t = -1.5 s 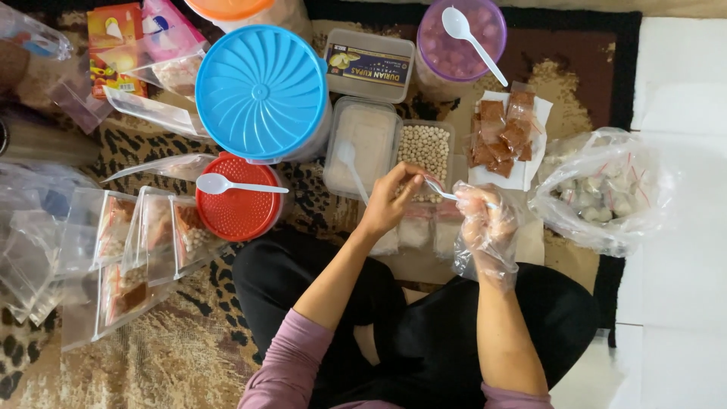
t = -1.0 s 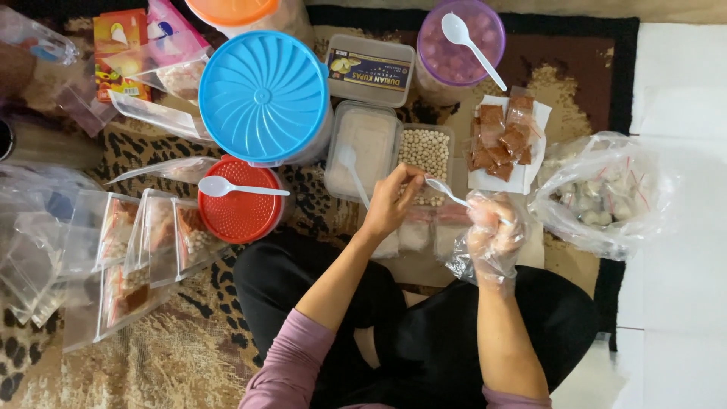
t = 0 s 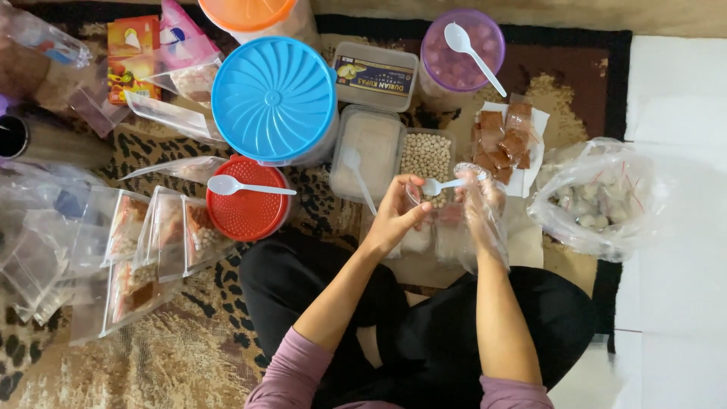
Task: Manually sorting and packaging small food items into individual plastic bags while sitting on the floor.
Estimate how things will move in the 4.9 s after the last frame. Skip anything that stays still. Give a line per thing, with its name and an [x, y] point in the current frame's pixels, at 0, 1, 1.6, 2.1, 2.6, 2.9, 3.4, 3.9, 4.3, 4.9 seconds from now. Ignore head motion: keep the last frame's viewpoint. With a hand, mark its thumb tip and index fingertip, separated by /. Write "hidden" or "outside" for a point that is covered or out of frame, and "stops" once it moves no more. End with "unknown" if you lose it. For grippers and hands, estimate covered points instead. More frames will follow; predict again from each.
white plastic spoon: [452, 184] [450, 169] [439, 187] [432, 182] [453, 179] [454, 183] [470, 182] [474, 183] [466, 188] [480, 187]
small clear zip bag: [417, 199] [401, 236] [403, 235] [405, 234] [408, 228] [412, 225] [421, 218] [424, 191] stops
left hand: [429, 204]/[420, 179] [416, 251]/[406, 220] [417, 257]/[409, 222] [418, 257]/[411, 221] [422, 245]/[411, 214] [424, 239]/[412, 209] [436, 231]/[422, 203] [439, 206]/[422, 179] [445, 204]/[429, 175] [439, 199]/[419, 174]
right hand: [465, 171]/[463, 175] [447, 176]/[446, 168] [452, 175]/[448, 178] [440, 178]/[437, 180] [466, 170]/[461, 172] [481, 170]/[464, 175] [506, 178]/[487, 178] [529, 171]/[504, 175] [500, 167]/[479, 178] [523, 178]/[498, 181]

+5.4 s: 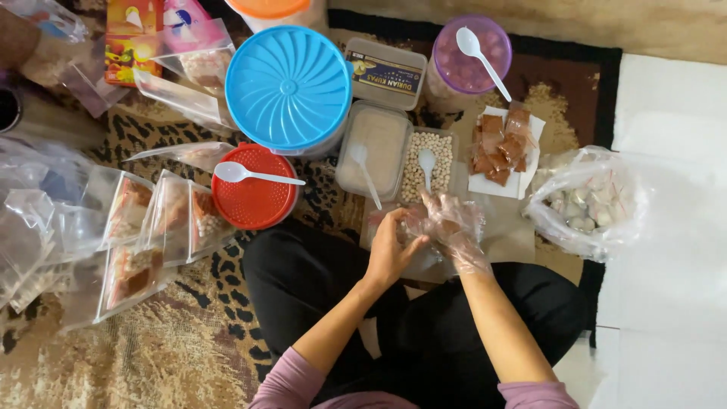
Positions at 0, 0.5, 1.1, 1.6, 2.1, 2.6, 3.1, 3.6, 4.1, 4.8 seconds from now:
white plastic spoon: [427, 173] [427, 173] [427, 173] [427, 173] [427, 173] [427, 173] [427, 173] [427, 173] [424, 173] [452, 171]
small clear zip bag: [416, 226] [415, 246] [417, 285] [417, 307] [425, 309] [410, 296] [401, 278] [375, 224] [379, 217] [385, 214]
left hand: [428, 238]/[407, 212] [430, 253]/[415, 224] [423, 296]/[422, 284] [429, 312]/[432, 281] [417, 300]/[429, 291] [430, 310]/[407, 260] [424, 286]/[408, 245] [364, 219]/[370, 201] [374, 216]/[380, 198] [384, 222]/[387, 203]
right hand: [417, 224]/[416, 184] [414, 256]/[419, 247] [439, 292]/[438, 300] [434, 309]/[439, 320] [439, 305]/[444, 318] [430, 298]/[437, 308] [414, 282]/[405, 295] [447, 231]/[438, 205] [414, 197]/[427, 203] [444, 171]/[442, 164]

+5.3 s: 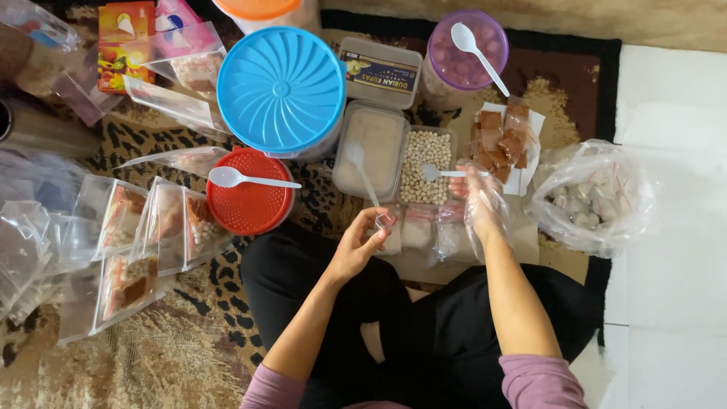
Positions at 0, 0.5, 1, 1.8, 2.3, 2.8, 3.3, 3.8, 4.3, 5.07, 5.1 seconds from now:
white plastic spoon: [452, 174] [466, 172] [486, 170] [495, 167] [450, 177] [473, 174] [472, 179] [462, 163] [426, 183] stops
small clear zip bag: [385, 222] [397, 218] [418, 186] [404, 184] [393, 196] [398, 198] [422, 188] [409, 187] [390, 211] [396, 298] [395, 300]
left hand: [386, 231]/[387, 210] [411, 228]/[396, 202] [434, 197]/[418, 170] [418, 182]/[400, 166] [409, 200]/[389, 178] [417, 204]/[398, 180] [439, 196]/[421, 167] [429, 193]/[408, 168] [409, 219]/[387, 192] [410, 303]/[404, 290] [410, 306]/[403, 292]
right hand: [471, 168]/[456, 168] [500, 165]/[482, 164] [530, 162]/[507, 164] [528, 159]/[509, 162] [464, 168]/[454, 168] [504, 164]/[486, 166] [503, 162]/[488, 170] [467, 167]/[463, 156] [439, 213]/[431, 200] [410, 301]/[406, 303] [409, 304]/[405, 308]

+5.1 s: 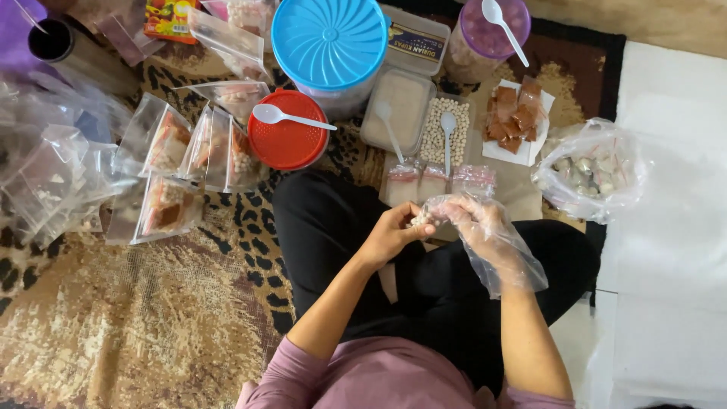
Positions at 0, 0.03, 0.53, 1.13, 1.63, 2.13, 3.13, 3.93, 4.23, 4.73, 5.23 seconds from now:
white plastic spoon: [448, 139] [448, 139] [448, 139] [448, 139] [448, 139] [448, 139] [448, 139] [447, 132] [461, 127] [474, 120] [479, 125]
small clear zip bag: [425, 217] [424, 218] [430, 228] [429, 230] [433, 233] [436, 233] [433, 226] [406, 175] [412, 168] [409, 150] [410, 145]
left hand: [434, 228]/[427, 219] [434, 230]/[426, 221] [426, 227]/[427, 219] [437, 247]/[433, 216] [439, 252]/[438, 234] [436, 248]/[437, 238] [439, 223]/[440, 211] [428, 185]/[412, 166] [433, 173]/[415, 159] [431, 153]/[412, 140] [430, 149]/[412, 128]
right hand: [443, 208]/[438, 213] [442, 209]/[437, 216] [443, 222]/[441, 226] [437, 230]/[434, 235] [449, 224]/[443, 232] [453, 216]/[450, 229] [438, 212]/[441, 216] [444, 168]/[442, 161] [457, 143]/[453, 134] [465, 125]/[466, 124] [497, 116]/[490, 122]

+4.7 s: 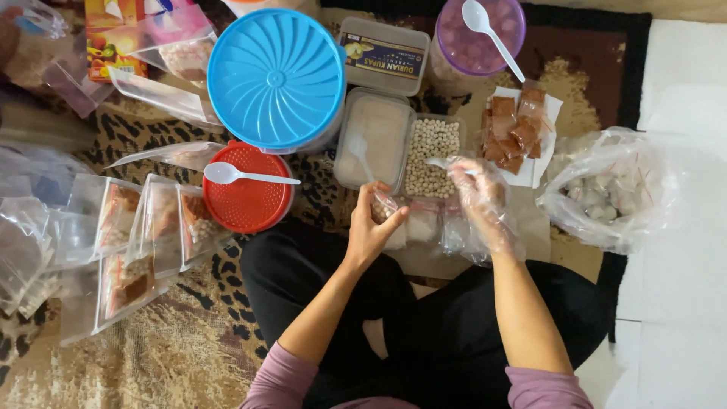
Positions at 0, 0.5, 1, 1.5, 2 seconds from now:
white plastic spoon: [458, 166] [465, 168] [466, 168] [473, 169] [477, 166]
small clear zip bag: [384, 206] [384, 203] [387, 203] [394, 199] [404, 193]
left hand: [408, 211]/[387, 191] [406, 208]/[385, 180] [403, 204]/[380, 184] [419, 207]/[396, 181] [425, 202]/[406, 177]
right hand: [448, 172]/[449, 170] [486, 158]/[479, 162] [487, 157]/[479, 162] [508, 157]/[489, 161] [499, 152]/[486, 158]

